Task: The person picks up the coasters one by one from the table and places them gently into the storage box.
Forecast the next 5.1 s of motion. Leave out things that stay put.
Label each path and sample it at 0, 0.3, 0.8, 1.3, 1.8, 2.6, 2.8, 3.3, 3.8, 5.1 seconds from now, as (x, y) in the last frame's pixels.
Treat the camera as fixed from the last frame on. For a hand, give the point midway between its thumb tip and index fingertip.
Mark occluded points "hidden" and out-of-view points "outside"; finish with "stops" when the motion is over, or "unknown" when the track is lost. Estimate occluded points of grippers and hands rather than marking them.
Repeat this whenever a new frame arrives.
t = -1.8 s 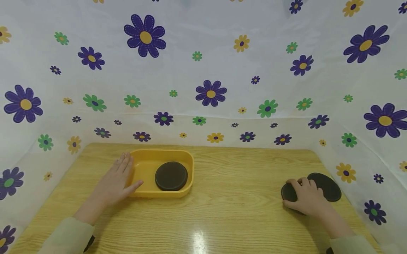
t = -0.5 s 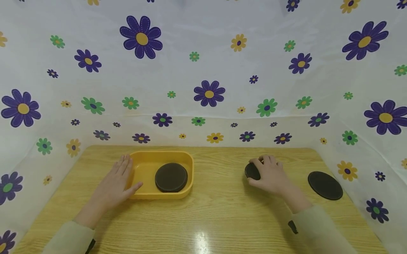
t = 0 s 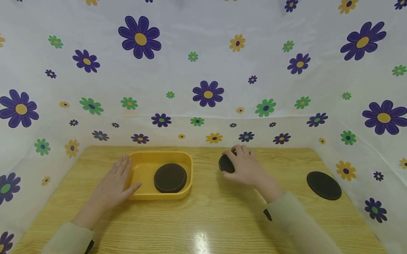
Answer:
round black coaster: (233, 163) (221, 161) (204, 162) (185, 169) (170, 176) stops
right hand: (224, 162) (213, 160) (195, 161) (176, 169) (161, 173) (162, 175) (164, 173) (185, 164) (217, 157) (287, 166)

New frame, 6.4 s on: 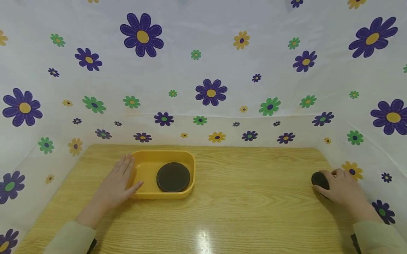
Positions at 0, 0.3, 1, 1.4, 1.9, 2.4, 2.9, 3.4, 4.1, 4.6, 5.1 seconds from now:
round black coaster: (327, 185) (327, 185) (326, 185) (321, 183) (309, 174) (296, 168) (280, 162) (262, 157) (233, 155) (209, 156) (190, 161)
right hand: (316, 177) (317, 178) (315, 177) (310, 175) (298, 169) (284, 164) (269, 159) (253, 154) (224, 154) (201, 157) (182, 161)

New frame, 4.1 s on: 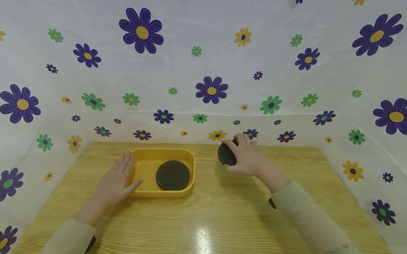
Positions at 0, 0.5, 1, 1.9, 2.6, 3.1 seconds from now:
round black coaster: (233, 154) (209, 155) (190, 160) (173, 171) (172, 174) (172, 174)
right hand: (224, 153) (201, 155) (182, 159) (165, 169) (165, 172) (168, 169)

